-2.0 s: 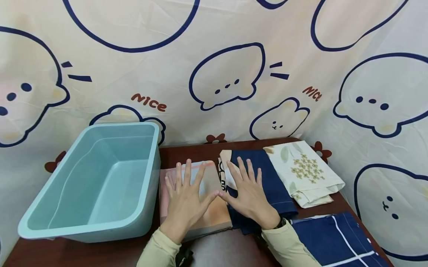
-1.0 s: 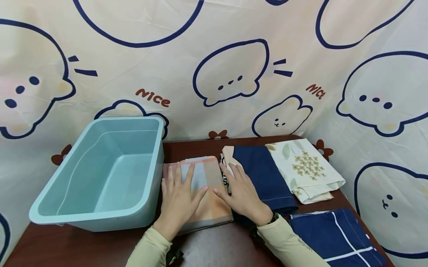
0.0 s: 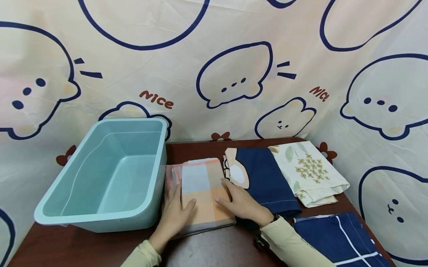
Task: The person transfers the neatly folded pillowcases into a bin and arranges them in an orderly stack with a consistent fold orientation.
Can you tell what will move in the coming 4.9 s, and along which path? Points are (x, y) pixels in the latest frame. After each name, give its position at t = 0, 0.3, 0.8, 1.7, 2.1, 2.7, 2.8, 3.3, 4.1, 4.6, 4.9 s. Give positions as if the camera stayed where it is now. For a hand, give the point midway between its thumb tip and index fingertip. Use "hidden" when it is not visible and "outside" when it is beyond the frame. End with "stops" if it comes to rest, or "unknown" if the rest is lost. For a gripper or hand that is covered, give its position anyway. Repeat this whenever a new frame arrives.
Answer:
peach and blue plaid pillowcase: (200, 195) (200, 195) (201, 196) (204, 199) (205, 200) (204, 202) (204, 202) (204, 201) (208, 200) (210, 198) (212, 197)
left hand: (182, 190) (180, 191) (173, 187) (181, 188) (183, 191) (179, 190) (179, 189) (177, 188) (183, 186) (186, 185) (188, 183)
right hand: (214, 188) (215, 187) (217, 181) (218, 185) (216, 186) (219, 187) (219, 187) (220, 186) (223, 185) (224, 185) (227, 184)

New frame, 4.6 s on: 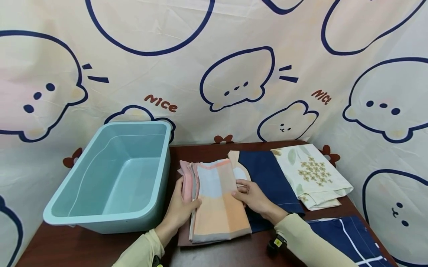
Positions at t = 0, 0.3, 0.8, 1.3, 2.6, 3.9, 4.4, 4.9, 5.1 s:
peach and blue plaid pillowcase: (213, 200) (215, 199) (218, 197) (221, 195) (225, 192) (215, 188) (207, 181) (200, 177) (198, 175)
left hand: (190, 187) (191, 185) (194, 182) (197, 180) (200, 171) (189, 166) (180, 160) (172, 155) (170, 153)
right hand: (227, 187) (230, 186) (234, 183) (239, 181) (241, 178) (233, 173) (229, 166) (223, 163) (221, 161)

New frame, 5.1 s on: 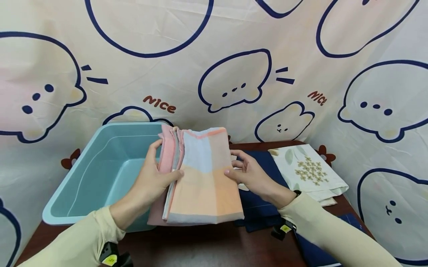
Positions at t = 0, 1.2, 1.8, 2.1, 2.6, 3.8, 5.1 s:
peach and blue plaid pillowcase: (197, 175) (170, 165) (157, 163) (150, 163) (140, 161) (115, 156) (109, 157)
left hand: (170, 153) (145, 142) (134, 140) (127, 140) (115, 138) (92, 130) (86, 131)
right hand: (220, 161) (196, 154) (183, 152) (177, 151) (168, 150) (149, 148) (140, 149)

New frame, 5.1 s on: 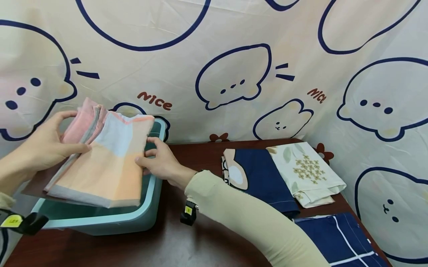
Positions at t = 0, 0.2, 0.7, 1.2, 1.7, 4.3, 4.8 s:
peach and blue plaid pillowcase: (102, 156) (103, 158) (104, 161) (109, 167) (114, 171) (126, 185) (126, 185)
left hand: (76, 129) (78, 131) (82, 135) (94, 141) (102, 146) (103, 144) (107, 144)
right hand: (135, 149) (133, 150) (124, 153) (115, 153) (122, 151) (127, 145) (132, 151)

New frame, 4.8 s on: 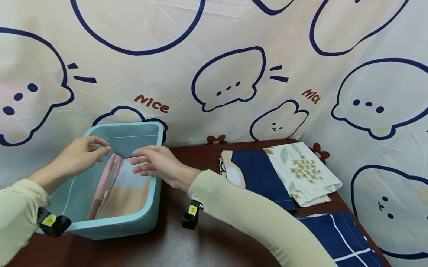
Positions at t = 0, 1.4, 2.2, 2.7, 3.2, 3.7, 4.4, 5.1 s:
left hand: (104, 147) (133, 154) (155, 168) (169, 173) (181, 182) (195, 190) (205, 194) (215, 195)
right hand: (130, 153) (178, 163) (195, 176) (207, 174) (218, 176) (225, 178) (235, 182) (242, 182)

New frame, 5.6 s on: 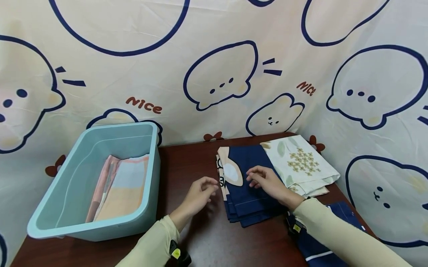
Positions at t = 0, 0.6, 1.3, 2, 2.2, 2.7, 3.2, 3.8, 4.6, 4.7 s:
left hand: (213, 186) (215, 180) (219, 174) (218, 175) (220, 174) (219, 173) (222, 172) (225, 174) (232, 176) (232, 176)
right hand: (244, 174) (252, 170) (260, 167) (266, 166) (267, 166) (266, 170) (266, 169) (264, 174) (258, 171) (258, 170)

